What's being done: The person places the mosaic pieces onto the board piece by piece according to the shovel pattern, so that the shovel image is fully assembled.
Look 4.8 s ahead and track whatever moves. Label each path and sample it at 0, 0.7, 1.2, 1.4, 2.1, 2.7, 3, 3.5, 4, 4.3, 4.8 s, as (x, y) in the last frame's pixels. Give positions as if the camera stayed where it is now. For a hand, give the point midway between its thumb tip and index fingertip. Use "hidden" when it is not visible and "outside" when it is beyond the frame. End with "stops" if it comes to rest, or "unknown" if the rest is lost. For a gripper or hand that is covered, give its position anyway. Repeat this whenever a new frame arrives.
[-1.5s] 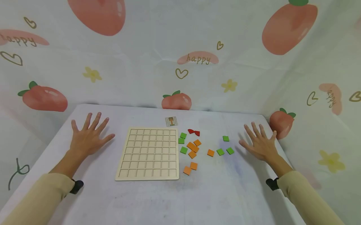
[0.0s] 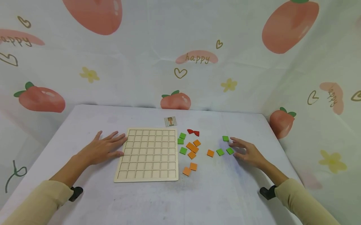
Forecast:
green square tile: (230, 151) (230, 151) (228, 150) (227, 149) (205, 150) (183, 156) (173, 160) (164, 167) (158, 172) stops
right hand: (231, 147) (230, 149) (228, 149) (227, 148) (205, 149) (181, 157) (171, 160) (160, 167) (154, 173) stops

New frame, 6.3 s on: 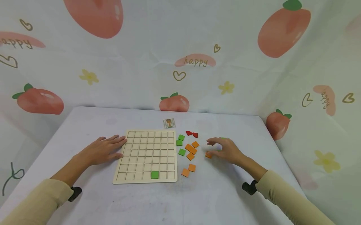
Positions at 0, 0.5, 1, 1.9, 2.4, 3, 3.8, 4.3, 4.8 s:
green square tile: (223, 140) (223, 140) (224, 140) (220, 140) (205, 143) (178, 151) (157, 164) (152, 172) (148, 175)
right hand: (206, 148) (221, 141) (225, 139) (222, 139) (205, 141) (177, 151) (156, 164) (149, 172) (145, 176)

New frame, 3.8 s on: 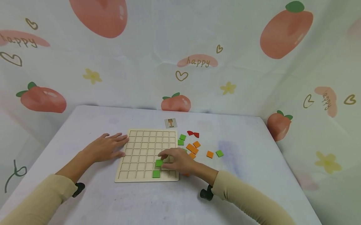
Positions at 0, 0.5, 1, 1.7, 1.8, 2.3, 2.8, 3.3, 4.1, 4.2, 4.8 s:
green square tile: (159, 163) (153, 170) (149, 174) stops
green square tile: (220, 153) (220, 153) (220, 153) (220, 153) (220, 153) (220, 153) (220, 153) (219, 153) (217, 151) (215, 150) (191, 148)
right hand: (157, 163) (150, 171) (146, 174) (145, 175) (145, 175) (155, 171) (196, 153) (218, 153) (217, 151) (215, 149) (190, 149)

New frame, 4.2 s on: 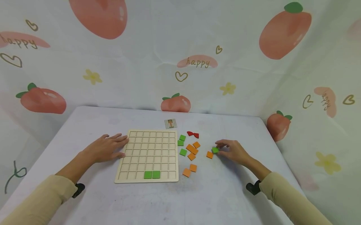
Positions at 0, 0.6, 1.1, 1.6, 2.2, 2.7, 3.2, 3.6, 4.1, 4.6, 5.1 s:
green square tile: (215, 150) (191, 148) (170, 155) (151, 161) (141, 173) stops
right hand: (215, 150) (190, 149) (169, 155) (148, 162) (137, 175) (135, 176) (136, 176) (153, 171) (196, 159) (210, 156) (210, 155)

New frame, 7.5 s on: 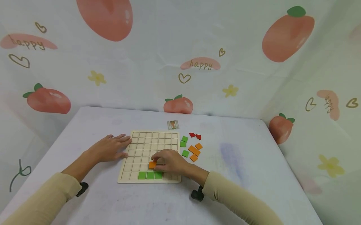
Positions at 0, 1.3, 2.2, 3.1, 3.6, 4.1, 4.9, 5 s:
orange square tile: hidden hidden (195, 169) (191, 161) (174, 157) (160, 156) (154, 159) (154, 159)
right hand: (150, 165) (160, 164) (194, 170) (191, 162) (174, 157) (158, 156) (152, 159) (152, 159)

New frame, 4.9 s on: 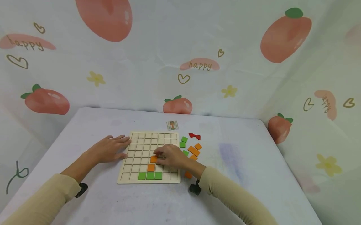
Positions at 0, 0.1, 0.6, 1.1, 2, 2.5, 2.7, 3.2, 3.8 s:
orange square tile: (188, 175) (188, 175) (188, 175) (188, 175) (188, 175) (189, 174) (189, 174) (188, 171) (177, 161)
right hand: (152, 159) (152, 160) (151, 161) (150, 161) (173, 165) (188, 176) (187, 175) (187, 172) (176, 161)

